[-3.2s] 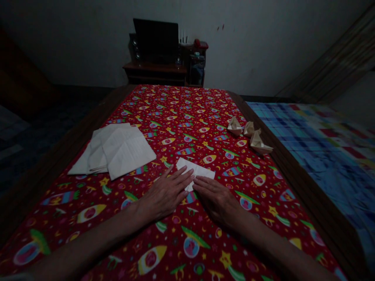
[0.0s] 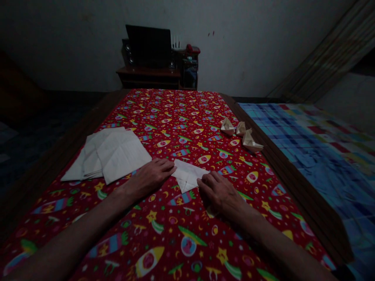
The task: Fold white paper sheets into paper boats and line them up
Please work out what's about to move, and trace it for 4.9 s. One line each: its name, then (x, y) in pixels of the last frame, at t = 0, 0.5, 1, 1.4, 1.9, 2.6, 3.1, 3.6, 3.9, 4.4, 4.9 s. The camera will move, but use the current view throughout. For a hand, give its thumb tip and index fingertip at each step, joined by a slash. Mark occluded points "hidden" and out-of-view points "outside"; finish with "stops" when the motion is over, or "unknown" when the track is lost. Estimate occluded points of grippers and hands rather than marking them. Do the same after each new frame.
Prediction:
white paper being folded into a boat: (189, 175) (188, 175) (188, 176) (190, 177) (193, 163) (187, 170) (188, 170) (188, 167) stops
left hand: (168, 174)/(178, 171) (187, 198)/(194, 180) (182, 171)/(182, 168) (183, 175)/(180, 168) (184, 163)/(182, 165) (183, 174)/(188, 168) (180, 177)/(184, 174) (178, 172)/(177, 177) (175, 171)/(170, 176) (172, 169)/(168, 174) (178, 181)/(191, 173)
right hand: (203, 190)/(197, 182) (206, 193)/(199, 185) (200, 181)/(204, 182) (200, 181)/(203, 164) (207, 166)/(206, 167) (199, 174)/(198, 174) (196, 177)/(197, 175) (202, 170)/(203, 176) (202, 169)/(204, 172) stops

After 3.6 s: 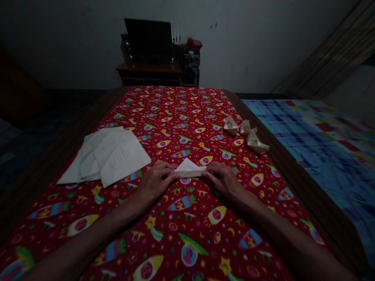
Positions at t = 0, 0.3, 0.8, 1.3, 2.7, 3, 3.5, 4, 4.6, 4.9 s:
white paper being folded into a boat: (189, 169) (188, 168) (186, 170) (188, 169) (186, 170) (185, 169) (179, 166) (187, 171) stops
left hand: (179, 174)/(177, 179) (175, 173)/(171, 178) (173, 171)/(169, 176) (178, 184)/(192, 175) (166, 183)/(174, 173) (167, 178)/(168, 161) (181, 171)/(183, 172) (178, 172)/(189, 159) (180, 178)/(188, 173) (183, 182)/(187, 178)
right hand: (204, 173)/(205, 179) (203, 171)/(206, 174) (203, 169)/(207, 174) (203, 169)/(207, 175) (192, 178)/(190, 177) (192, 174)/(191, 173) (188, 171)/(187, 173) (193, 170)/(191, 162) (197, 176)/(194, 173) (196, 176)/(194, 173)

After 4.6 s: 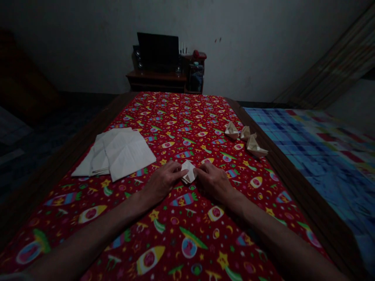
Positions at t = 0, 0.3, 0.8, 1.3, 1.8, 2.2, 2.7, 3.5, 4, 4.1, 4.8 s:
white paper being folded into a boat: (188, 172) (188, 171) (187, 171) (186, 172) (187, 173) (187, 173) (187, 174) (186, 173) (187, 172) (187, 172) (196, 170)
left hand: (183, 177)/(190, 173) (185, 180)/(189, 177) (182, 177)/(181, 178) (181, 167)/(181, 171) (183, 166)/(177, 169) (182, 167)/(177, 168) (180, 178)/(192, 169) (179, 180)/(186, 169) (178, 168)/(179, 166) (181, 169)/(178, 167) (198, 185)/(199, 175)
right hand: (199, 176)/(196, 173) (197, 176)/(196, 174) (194, 179)/(190, 174) (195, 170)/(196, 174) (197, 172)/(198, 175) (198, 173)/(197, 174) (200, 173)/(198, 175) (198, 192)/(192, 175) (199, 185)/(195, 177) (199, 185)/(195, 177) (197, 166)/(195, 174)

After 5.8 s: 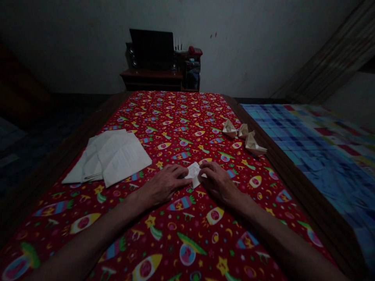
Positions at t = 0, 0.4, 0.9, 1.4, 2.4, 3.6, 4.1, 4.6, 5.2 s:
white paper being folded into a boat: (195, 174) (193, 175) (194, 175) (194, 170) (199, 168) (193, 168) (193, 168) (190, 166) (190, 171)
left hand: (181, 185)/(194, 183) (182, 188)/(194, 188) (189, 186)/(196, 168) (188, 174)/(188, 175) (194, 181)/(202, 169) (182, 170)/(189, 161) (187, 171)/(194, 166) (190, 169)/(192, 159) (183, 172)/(189, 160)
right hand: (201, 178)/(199, 178) (202, 182)/(197, 182) (199, 186)/(195, 182) (202, 175)/(202, 177) (206, 171)/(203, 172) (200, 175)/(198, 173) (198, 173)/(198, 174) (197, 171)/(196, 171) (198, 170)/(198, 169)

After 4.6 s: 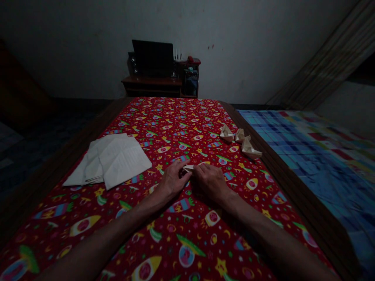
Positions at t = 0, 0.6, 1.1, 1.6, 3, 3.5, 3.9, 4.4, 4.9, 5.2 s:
white paper being folded into a boat: (189, 169) (189, 174) (190, 175) (188, 176) stops
left hand: (190, 172)/(191, 162) (182, 174)/(189, 163) (184, 175)/(192, 168) (186, 174)/(191, 171) (184, 179)/(190, 173) (184, 185)/(188, 181) (188, 185)/(192, 181) (185, 175)/(183, 179) (185, 174)/(182, 178) (187, 176)/(184, 176)
right hand: (196, 174)/(195, 173) (197, 173)/(196, 172) (196, 172)/(196, 174) (194, 174)/(192, 175) (198, 182)/(191, 172) (199, 185)/(193, 179) (196, 185)/(193, 182) (197, 178)/(199, 182) (197, 177)/(200, 180) (198, 178)/(199, 176)

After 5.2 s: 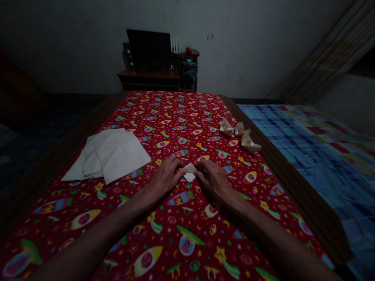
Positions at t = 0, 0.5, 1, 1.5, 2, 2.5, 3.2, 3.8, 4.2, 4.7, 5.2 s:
white paper being folded into a boat: (189, 173) (188, 176) (191, 171) (184, 177) (184, 177) (183, 178) (183, 177) (185, 188) stops
left hand: (186, 170)/(184, 170) (184, 167)/(182, 172) (185, 167)/(186, 169) (184, 170)/(186, 169) (182, 183)/(184, 182) (179, 172)/(177, 177) (178, 171)/(180, 170) (182, 176)/(186, 170) (183, 184)/(180, 187) (185, 179)/(184, 181) (186, 179)/(187, 179)
right hand: (197, 172)/(198, 170) (199, 175)/(195, 176) (196, 177)/(191, 168) (192, 181)/(190, 181) (192, 183)/(190, 184) (191, 176)/(193, 179) (194, 180)/(193, 181) (190, 179)/(188, 178) (191, 185)/(189, 183) (192, 180)/(191, 180) (193, 181)/(192, 184)

